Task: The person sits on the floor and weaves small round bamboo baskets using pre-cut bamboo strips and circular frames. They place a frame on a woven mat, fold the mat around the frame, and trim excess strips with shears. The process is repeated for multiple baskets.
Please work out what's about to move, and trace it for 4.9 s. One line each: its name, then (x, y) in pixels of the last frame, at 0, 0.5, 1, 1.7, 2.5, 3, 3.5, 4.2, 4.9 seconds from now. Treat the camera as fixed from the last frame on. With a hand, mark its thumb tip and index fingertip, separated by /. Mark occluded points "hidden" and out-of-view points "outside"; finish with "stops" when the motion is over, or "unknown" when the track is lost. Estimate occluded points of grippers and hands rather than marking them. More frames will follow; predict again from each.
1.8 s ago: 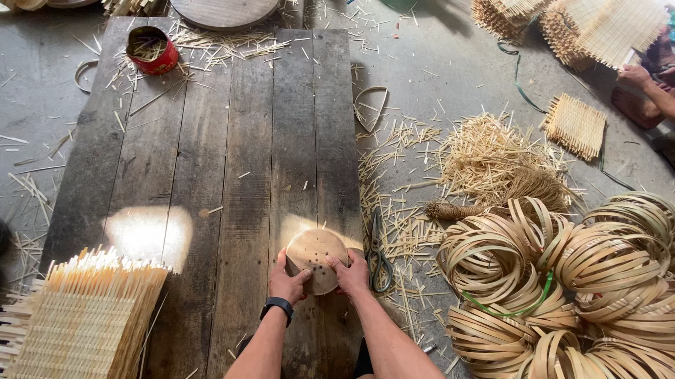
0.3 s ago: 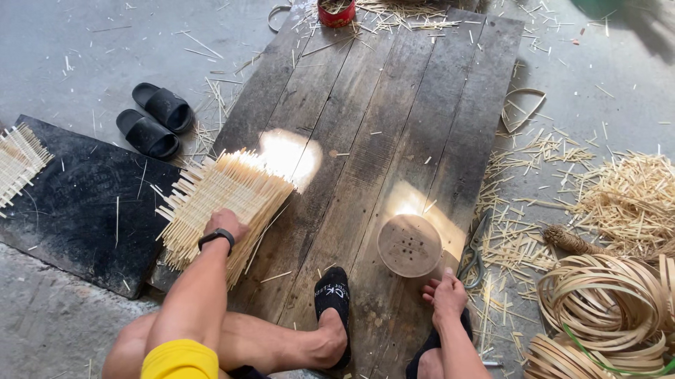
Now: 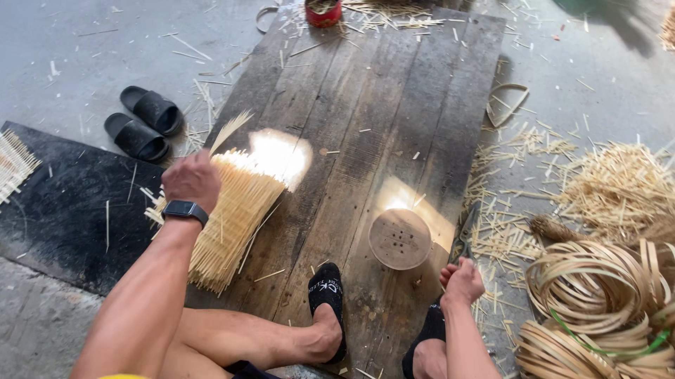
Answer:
woven bamboo mat (basket body): (216, 145) (397, 234) (394, 235) (394, 234) (393, 236) (388, 232) (391, 231) (385, 228) (413, 233)
bamboo hoop: hidden hidden hidden hidden hidden hidden hidden (674, 352) (485, 315)
left hand: (209, 156)/(207, 160) (388, 278)/(399, 261) (357, 233)/(353, 227) (384, 267)/(408, 233) (381, 254)/(405, 238) (381, 257)/(403, 237) (386, 267)/(406, 235) (386, 261)/(400, 232) (459, 228)/(466, 253)
right hand: (466, 259)/(458, 259) (427, 254)/(426, 249) (424, 254)/(425, 252) (424, 253)/(426, 249) (423, 254)/(426, 251) (432, 246)/(439, 247) (603, 308)/(629, 318) outside (483, 262)/(486, 251)

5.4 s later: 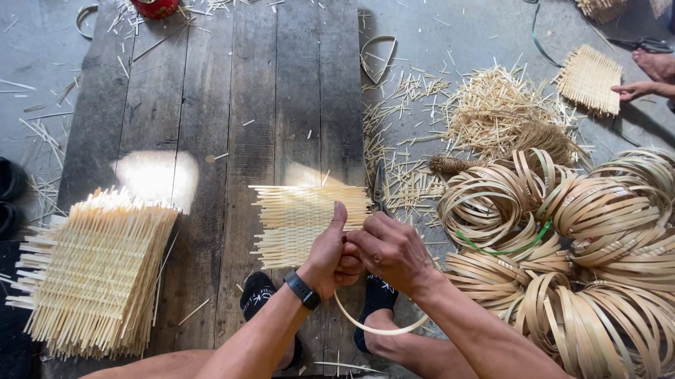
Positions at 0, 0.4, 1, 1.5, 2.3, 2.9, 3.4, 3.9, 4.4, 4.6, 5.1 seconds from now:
woven bamboo mat (basket body): (308, 223) (308, 223) (308, 223) (308, 223) (308, 223) (308, 223) (308, 223) (308, 223) (305, 209) (309, 198) (303, 190)
bamboo hoop: (382, 290) (350, 224) (343, 236) (336, 243) (316, 222) (311, 227) (313, 229) (315, 227) (311, 224) (315, 216) (309, 210)
left hand: (332, 203)/(337, 249) (303, 188)/(330, 193) (308, 193)/(311, 213) (307, 203)/(302, 221) (285, 226)/(277, 215) (281, 225)/(277, 222) (280, 228)/(276, 225) (281, 221)/(276, 223) (289, 206)/(284, 199) (310, 188)/(311, 184) (307, 181)/(306, 183)
right hand: (352, 244)/(352, 234) (390, 198)/(380, 195) (385, 195)/(385, 220) (368, 202)/(376, 225) (346, 220)/(351, 217) (341, 222)/(344, 217) (344, 223)/(348, 218) (344, 222)/(349, 217) (321, 232)/(329, 200) (310, 252)/(304, 204) (310, 212)/(308, 187)

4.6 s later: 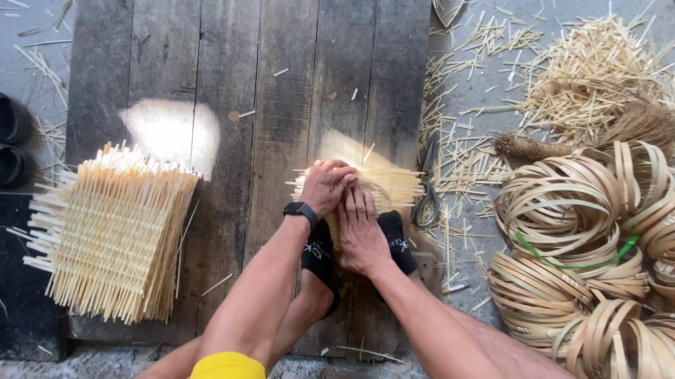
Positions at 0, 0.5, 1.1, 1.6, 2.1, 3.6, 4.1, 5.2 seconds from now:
woven bamboo mat (basket body): (356, 200) (351, 200) (350, 209) (351, 213) (350, 219) (365, 223) (366, 222) (367, 215)
bamboo hoop: (355, 208) (350, 204) (350, 210) (350, 215) (349, 219) (364, 221) hidden hidden
grey-handled shears: (428, 181) (428, 181) (428, 181) (428, 181) (428, 181) (428, 181) (428, 181) (452, 244)
left hand: (353, 174)/(354, 168) (350, 167)/(349, 166) (348, 167)/(344, 169) (347, 171)/(343, 177) (350, 174)/(342, 181) (363, 218)/(365, 196) (356, 253)/(334, 217) (372, 231)/(370, 192)
right hand: (344, 247)/(344, 194) (351, 207)/(353, 178) (362, 175)/(361, 171) (372, 185)/(370, 183) (356, 169)/(356, 181) (575, 233)/(576, 227) (402, 231)/(417, 222) (429, 258)/(427, 259)

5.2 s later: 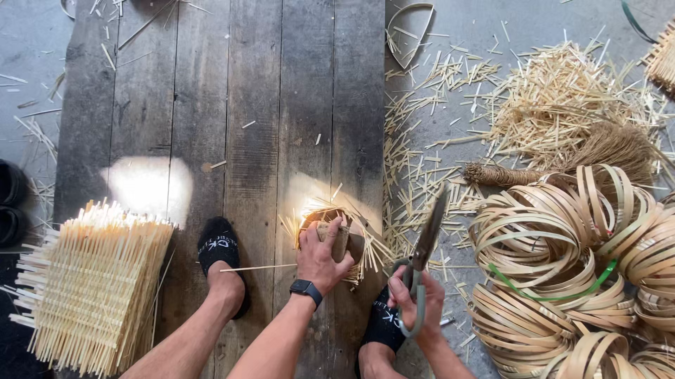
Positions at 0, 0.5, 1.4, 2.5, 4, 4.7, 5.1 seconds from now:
round wooden mold with block base: (331, 238) (331, 234) (345, 229) (348, 229) (352, 228) (352, 230) (351, 234)
woven bamboo mat (basket body): (335, 238) (335, 235) (346, 231) stops
grey-handled shears: (418, 263) (397, 262) (394, 227) (397, 229) (405, 228) (392, 220) (393, 221)
left hand: (346, 253)/(338, 214) (345, 253)/(330, 208) (353, 251)/(343, 204) (371, 245)/(347, 206) (369, 247)/(334, 204) (357, 253)/(349, 207) (348, 261)/(359, 214)
right hand: (391, 280)/(392, 281) (385, 271)/(402, 277) (410, 236)/(417, 236) (414, 234)/(421, 239) (415, 235)/(429, 227) (413, 231)/(418, 227) (403, 233)/(417, 225)

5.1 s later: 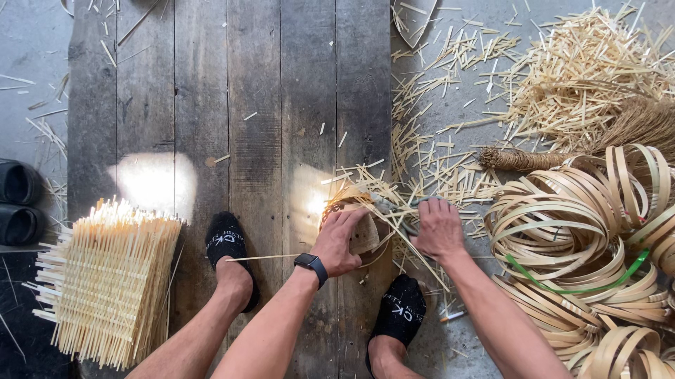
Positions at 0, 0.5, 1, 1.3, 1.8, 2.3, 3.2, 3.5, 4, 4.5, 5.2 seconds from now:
round wooden mold with block base: (359, 231) (355, 228) (352, 229) (347, 226) (349, 230) (349, 229) (358, 242) (359, 244) (356, 243) (351, 239) (355, 237)
woven bamboo mat (basket body): (355, 225) (352, 227) hidden hidden hidden hidden hidden hidden hidden hidden (343, 231)
bamboo hoop: hidden hidden hidden hidden (348, 231) (348, 231) (358, 243) (359, 245) (355, 244) (351, 240) (343, 231)
grey-handled shears: (405, 215) (409, 217) (406, 214) (409, 218) (412, 213) (406, 216) (443, 200) stops
left hand: (356, 258)/(366, 210) (371, 252)/(364, 210) (361, 259)/(368, 224) (366, 252)/(347, 204) (355, 262)/(363, 216) (347, 264)/(367, 218) (359, 207)/(352, 203) (352, 204)/(347, 195) (328, 235)/(324, 232) (334, 256)/(341, 253) (331, 257)/(327, 235)
right hand: (417, 227)/(430, 218) (416, 228)/(429, 217) (417, 227)/(429, 217) (422, 219)/(434, 220) (433, 217)/(441, 222) (425, 225)/(430, 219) (380, 227)/(383, 222) (386, 229)/(393, 225) (387, 242)/(392, 240) (382, 253)/(381, 256) (374, 261)/(399, 222)

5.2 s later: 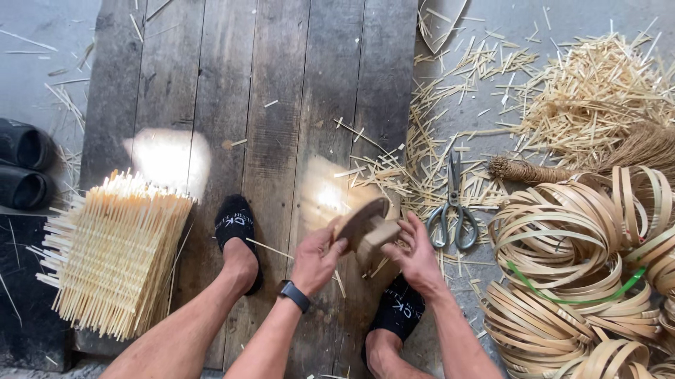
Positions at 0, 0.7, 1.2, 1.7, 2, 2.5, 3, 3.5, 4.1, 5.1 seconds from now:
round wooden mold with block base: (367, 227) (379, 210) (369, 217) (397, 228) (399, 235) (394, 243) (347, 219) (340, 246) (340, 246) hidden
woven bamboo mat (basket body): (356, 220) hidden hidden (332, 218) (327, 213) (227, 103) (238, 100) stops
bamboo hoop: (356, 220) hidden hidden (332, 218) (327, 213) (227, 103) (238, 100) stops
woven bamboo mat: hidden hidden hidden hidden (104, 254) (104, 254) (104, 254) (93, 263) (22, 284) (353, 230)
left hand: (342, 244)/(340, 223) (364, 210)/(360, 192) (360, 203)/(361, 195) (308, 184)/(305, 193) (356, 244)/(352, 217) (241, 137)/(245, 129) (237, 153)/(216, 127) (171, 266)/(124, 235) (83, 229)/(88, 231) (317, 226)/(310, 215)
right hand: (384, 251)/(410, 218) (362, 240)/(393, 210) (360, 239)/(393, 213) (422, 253)/(424, 222) (430, 257)/(433, 235) (436, 263)/(433, 238) (388, 245)/(385, 227) (411, 257)/(402, 251) (399, 263)/(389, 261) (397, 239)/(399, 228)

